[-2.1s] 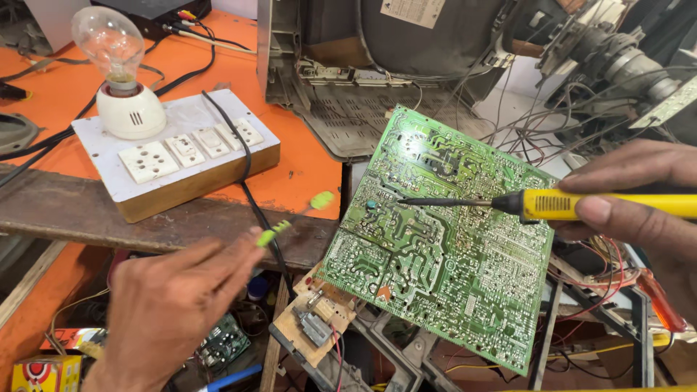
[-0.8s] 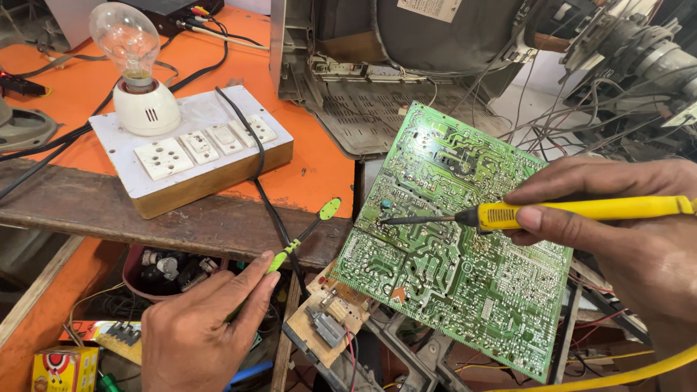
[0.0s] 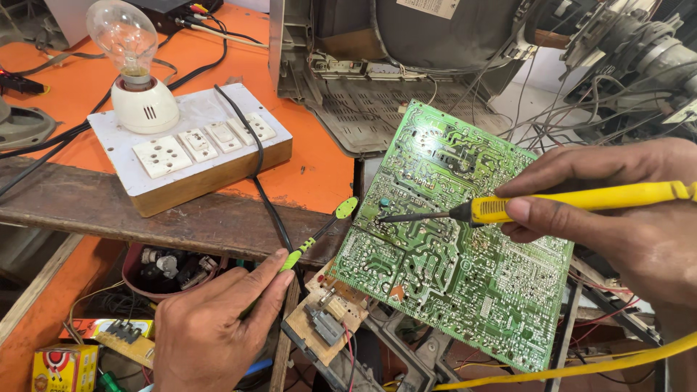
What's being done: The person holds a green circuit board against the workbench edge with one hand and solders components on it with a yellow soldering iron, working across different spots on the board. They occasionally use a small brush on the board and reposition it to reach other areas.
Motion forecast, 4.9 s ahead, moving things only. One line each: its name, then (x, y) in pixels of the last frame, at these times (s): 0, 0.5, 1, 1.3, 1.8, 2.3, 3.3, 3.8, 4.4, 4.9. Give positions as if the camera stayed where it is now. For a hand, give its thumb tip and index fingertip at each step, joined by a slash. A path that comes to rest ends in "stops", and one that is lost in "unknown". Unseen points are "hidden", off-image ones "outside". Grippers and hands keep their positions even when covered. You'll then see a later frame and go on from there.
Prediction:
yellow soldering iron: (495, 209) (492, 207) (491, 210) (491, 211) (494, 210) (553, 198) (492, 209) (486, 207) (488, 205) (544, 182)
green and black toothbrush: (293, 258) (298, 256) (304, 257) (304, 257) (329, 260) (301, 265) (271, 266) (285, 265) (317, 263) (311, 258)
left hand: (285, 277)/(276, 250) (290, 277)/(283, 248) (292, 278)/(285, 250) (293, 278)/(286, 250) (313, 282)/(311, 254) (289, 278)/(289, 246) (262, 288)/(256, 258) (274, 283)/(267, 254) (306, 281)/(302, 255) (294, 283)/(297, 256)
right hand: (516, 204)/(506, 193) (511, 204)/(504, 192) (511, 213)/(506, 196) (510, 219)/(504, 201) (515, 210)/(510, 196) (586, 193)/(570, 183) (511, 206)/(502, 188) (505, 206)/(498, 187) (508, 202)/(499, 187) (577, 177)/(565, 159)

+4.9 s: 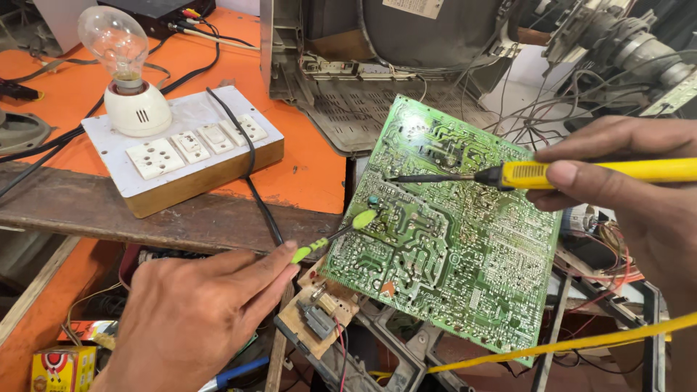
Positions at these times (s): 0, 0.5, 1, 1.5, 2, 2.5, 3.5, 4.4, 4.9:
yellow soldering iron: (528, 174) (540, 183) (559, 196) (577, 216) (582, 267) (558, 283) (533, 296) (519, 289) (499, 274)
green and black toothbrush: (301, 254) (303, 250) (167, 336) (209, 354) (204, 379) (204, 379) (204, 379) hidden hidden
left hand: (286, 280)/(288, 254) (290, 266)/(290, 242) (167, 351)/(166, 326) (204, 358)/(214, 317) (323, 206)/(332, 206) (349, 210)/(356, 214) (343, 217)/(357, 204) (343, 219)/(359, 210) (345, 220)/(360, 210)
right hand: (559, 168)/(547, 151) (577, 177)/(562, 163) (608, 192)/(589, 178) (634, 213)/(603, 206) (637, 274)/(609, 248) (597, 308)/(590, 274) (567, 315)/(555, 291) (552, 303)/(541, 282) (532, 286)/(527, 270)

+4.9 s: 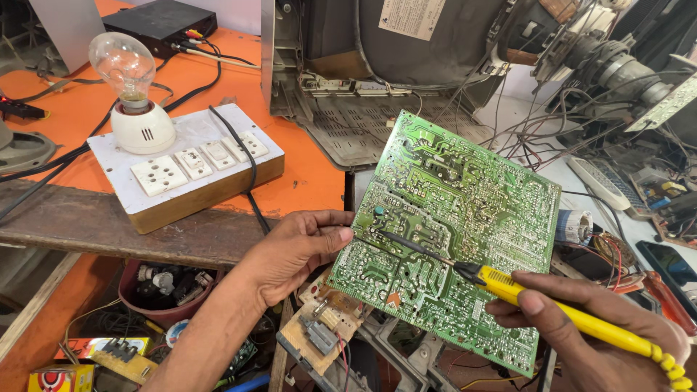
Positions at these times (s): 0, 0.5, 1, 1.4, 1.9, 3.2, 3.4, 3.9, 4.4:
yellow soldering iron: (501, 284) (503, 282) (506, 291) (495, 328) (472, 339) (459, 336) (456, 339) (486, 333) (467, 341)
right hand: (533, 296)/(528, 280) (536, 295)/(527, 282) (537, 302)/(530, 290) (490, 350)/(484, 309) (491, 382)/(477, 343) (470, 375)/(455, 355) (461, 371)/(451, 356) (502, 372)/(489, 344) (482, 375)/(475, 344)

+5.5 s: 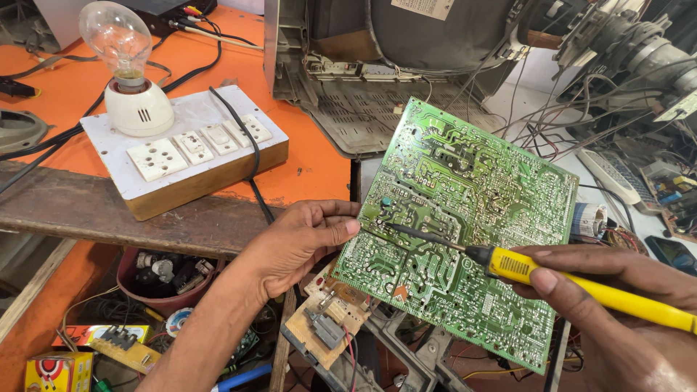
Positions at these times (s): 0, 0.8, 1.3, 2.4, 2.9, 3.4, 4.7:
yellow soldering iron: (514, 267) (493, 253) (484, 248) (520, 264) (522, 270) (520, 270) (529, 253)
left hand: (355, 225)/(369, 215) (355, 227)/(365, 214) (355, 226)/(366, 213) (359, 278)/(381, 204) (358, 285)/(377, 211) stops
right hand: (548, 275)/(540, 267) (523, 251)/(524, 250) (500, 249)/(506, 237) (557, 268)/(558, 266) (553, 273)/(561, 273) (549, 274)/(556, 273) (563, 256)/(555, 250)

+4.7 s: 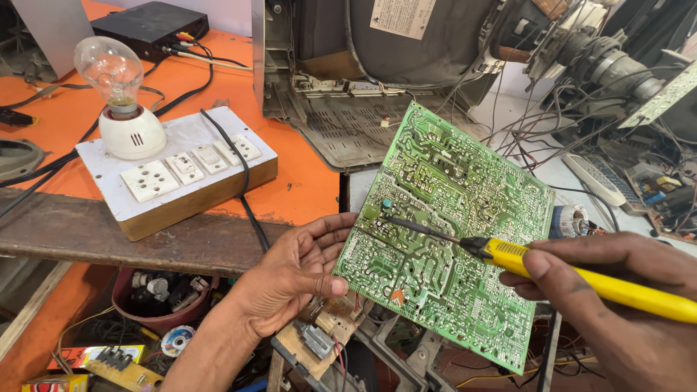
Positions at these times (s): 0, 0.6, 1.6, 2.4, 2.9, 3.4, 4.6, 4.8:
yellow soldering iron: (511, 256) (512, 227) (497, 189) (495, 189) (495, 189) (492, 187) (500, 194) (499, 196)
left hand: (343, 292)/(360, 220) (345, 289)/(361, 219) (345, 289)/(360, 220) (344, 288)/(361, 221) (346, 288)/(361, 221) (344, 289)/(360, 220) (332, 273)/(362, 219) (350, 251)/(362, 221)
right hand: (542, 257)/(536, 252) (541, 221)/(531, 214) (522, 177)/(514, 171) (520, 176)/(520, 169) (518, 173)/(515, 170) (513, 175)/(509, 169) (522, 181)/(518, 173) (524, 185)/(520, 176)

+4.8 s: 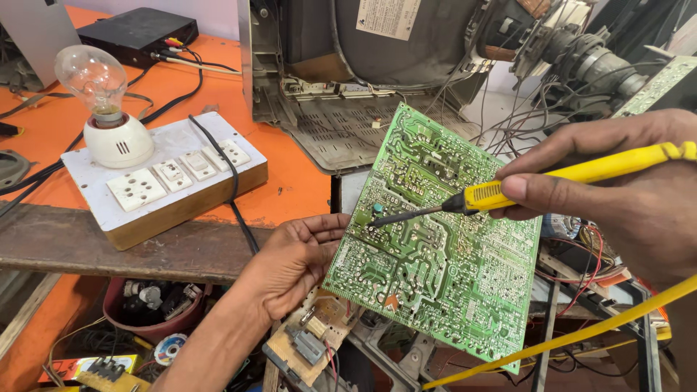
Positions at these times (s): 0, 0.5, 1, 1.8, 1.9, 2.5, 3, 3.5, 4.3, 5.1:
yellow soldering iron: (488, 196) (488, 198) (494, 198) (493, 199) (494, 199) (495, 199) (499, 199) (502, 202) (509, 202) (515, 198)
left hand: (342, 254)/(353, 224) (348, 245)/(357, 221) (345, 240)/(356, 231) (348, 238)/(355, 234) (348, 237)/(356, 234) stops
right hand: (512, 185)/(508, 176) (513, 187)/(512, 177) (517, 190)/(513, 179) (516, 192)/(513, 180) (517, 190)/(513, 178) (520, 190)/(521, 180) (526, 187)/(519, 178) (527, 190)/(521, 183) (534, 190)/(529, 183) (541, 183)/(536, 179)

